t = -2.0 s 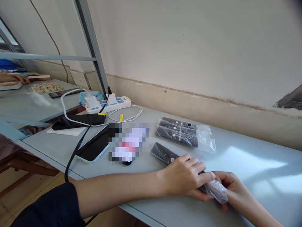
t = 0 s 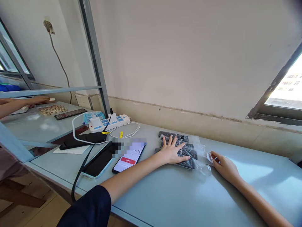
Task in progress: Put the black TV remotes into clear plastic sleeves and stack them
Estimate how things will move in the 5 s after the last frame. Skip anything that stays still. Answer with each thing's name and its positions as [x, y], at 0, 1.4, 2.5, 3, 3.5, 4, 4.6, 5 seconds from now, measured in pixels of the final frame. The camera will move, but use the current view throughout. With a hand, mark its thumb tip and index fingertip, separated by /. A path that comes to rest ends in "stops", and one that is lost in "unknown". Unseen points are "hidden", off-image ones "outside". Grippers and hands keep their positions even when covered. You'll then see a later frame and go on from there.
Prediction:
black TV remote: [177, 160] [175, 159] [178, 160] [177, 159] [177, 159] [177, 160] [178, 163] [180, 165]
clear plastic sleeve: [184, 162] [184, 163] [184, 163] [184, 163] [183, 162] [183, 163] [185, 166] [187, 169]
left hand: [191, 157]/[184, 143] [148, 150]/[156, 144] [175, 163]/[173, 153] [178, 166]/[177, 154] [175, 159]/[171, 146] [178, 166]/[179, 153] [180, 170]/[181, 157] [179, 162]/[173, 146]
right hand: [208, 155]/[208, 160] [208, 157]/[207, 150] [197, 161]/[190, 150] [199, 156]/[195, 146] [193, 151]/[190, 145] [170, 139]/[168, 133] [172, 143]/[168, 138] [187, 140]/[180, 139]

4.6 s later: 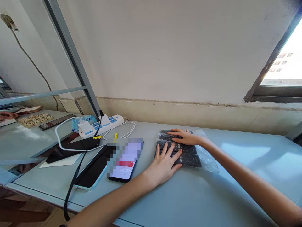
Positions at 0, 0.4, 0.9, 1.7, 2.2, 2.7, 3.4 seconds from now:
left hand: [182, 165]/[181, 151] [179, 157]/[172, 141] [177, 156]/[172, 140] [151, 147]/[157, 142] stops
right hand: [171, 138]/[166, 134] [186, 133]/[179, 132] [190, 129]/[186, 130] [208, 141]/[209, 147] [208, 144]/[211, 150] stops

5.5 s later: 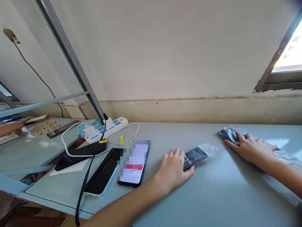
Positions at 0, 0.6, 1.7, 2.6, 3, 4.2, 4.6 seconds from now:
black TV remote: [188, 160] [186, 159] [198, 167] [206, 144] [227, 131] [188, 136] [188, 136]
clear plastic sleeve: [194, 156] [192, 155] [204, 163] [205, 146] [238, 188] [230, 175] [255, 145]
left hand: [192, 168]/[183, 159] [189, 166]/[181, 155] [198, 179]/[193, 160] [191, 159]/[187, 143] [197, 166]/[190, 172] [194, 165]/[193, 162] [195, 169]/[203, 161]
right hand: [224, 138]/[232, 137] [208, 147]/[210, 152] [210, 158]/[210, 166] [221, 134]/[220, 136] [249, 122]/[250, 125] [203, 163]/[195, 154] [231, 131]/[226, 126]

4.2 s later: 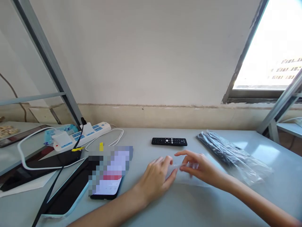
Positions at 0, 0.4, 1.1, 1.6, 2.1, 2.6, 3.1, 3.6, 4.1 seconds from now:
clear plastic sleeve: [196, 175] [215, 147] [197, 153] stops
black TV remote: hidden hidden [225, 152] [217, 145] [180, 181] [187, 183] [177, 168] [168, 159] [170, 159]
clear plastic sleeve: hidden hidden [232, 159] [226, 154] [190, 182] [200, 185] [192, 166] [179, 153] [180, 153]
left hand: [173, 169]/[172, 166] [172, 173]/[179, 164] [172, 176]/[180, 171] [175, 176]/[180, 172] [182, 186]/[181, 161] [186, 201]/[178, 174] [166, 177]/[167, 165] [168, 172]/[159, 158] [170, 169]/[160, 158]
right hand: [179, 166]/[173, 159] [204, 136]/[201, 132] [209, 144]/[210, 144] [209, 142]/[208, 137] [185, 187]/[175, 182] [191, 150]/[187, 147] [198, 148]/[195, 149] [197, 135]/[196, 143] [193, 144]/[188, 155]

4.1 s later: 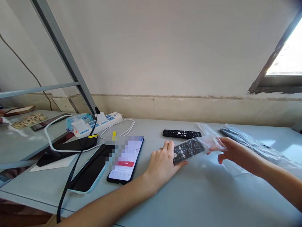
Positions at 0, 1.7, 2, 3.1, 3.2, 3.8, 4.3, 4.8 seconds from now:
black TV remote: [183, 152] hidden [188, 141] [176, 139] stops
clear plastic sleeve: [195, 147] [232, 209] [226, 209] [207, 192] [206, 190] [209, 192] stops
left hand: [183, 162]/[173, 150] [197, 201]/[180, 186] [198, 211]/[180, 188] [201, 208]/[185, 186] [199, 202]/[183, 183] [195, 197]/[181, 181] [195, 197]/[181, 181] [196, 200]/[181, 181]

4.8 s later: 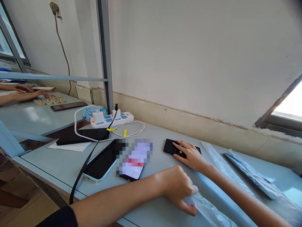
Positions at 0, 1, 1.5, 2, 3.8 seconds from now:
clear plastic sleeve: [211, 212] [240, 165] [228, 169] stops
black TV remote in clear sleeve: [249, 176] hidden hidden [247, 174] [242, 164]
left hand: [196, 215]/[184, 193] [185, 171]/[180, 152] [185, 171]/[180, 153] [192, 176]/[192, 162] [193, 171]/[193, 156]
right hand: [173, 155]/[171, 143] [231, 149]/[228, 149] [219, 156]/[214, 155] [235, 161]/[238, 163] [228, 156]/[225, 147]

